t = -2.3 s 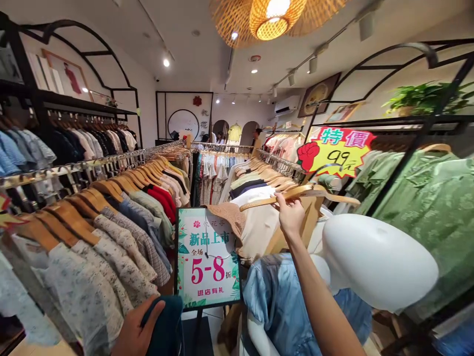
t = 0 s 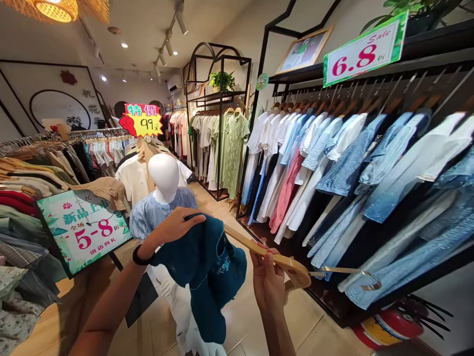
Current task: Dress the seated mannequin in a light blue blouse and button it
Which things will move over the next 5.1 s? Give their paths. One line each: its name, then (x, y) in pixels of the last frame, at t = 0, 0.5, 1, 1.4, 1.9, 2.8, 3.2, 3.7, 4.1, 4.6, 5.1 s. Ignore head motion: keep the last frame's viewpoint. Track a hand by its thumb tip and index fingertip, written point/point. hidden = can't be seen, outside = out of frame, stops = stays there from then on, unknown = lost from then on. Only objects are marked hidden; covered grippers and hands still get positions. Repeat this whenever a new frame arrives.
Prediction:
dark teal embroidered blouse: (205, 269) (185, 268) (218, 250) (242, 257) (217, 277) (235, 255) (236, 252) (238, 255) (240, 245) (248, 241) (250, 245)
wooden hanger: (289, 266) (259, 249) (258, 220) (244, 206) (230, 204) (201, 223) (205, 228) (207, 218) (215, 201) (231, 192) (227, 203)
left hand: (207, 216)/(211, 221) (199, 216)/(193, 226) (235, 226)/(231, 220) (231, 217)/(215, 219) (226, 220)/(215, 222) (194, 233)/(190, 227) (200, 236)/(197, 230) (203, 228)/(195, 218) (195, 240)/(184, 241) (178, 230)/(171, 234) (201, 217)/(195, 229)
right hand: (264, 251)/(265, 250) (245, 241)/(245, 241) (235, 221)/(233, 218) (234, 232)/(227, 224) (211, 245)/(205, 243) (241, 216)/(235, 212) (241, 207)/(235, 205) (232, 221)/(227, 221) (241, 210)/(236, 212) (252, 207)/(246, 208) (251, 213)/(244, 210)

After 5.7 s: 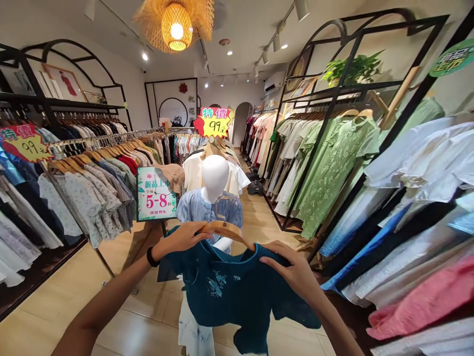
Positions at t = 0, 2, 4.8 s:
dark teal embroidered blouse: (233, 289) (264, 177) (179, 318)
wooden hanger: (222, 228) (246, 146) hidden
left hand: (212, 233)/(207, 238) (232, 239)/(229, 243) outside
right hand: (262, 255)/(260, 249) (260, 152)/(258, 152) unknown

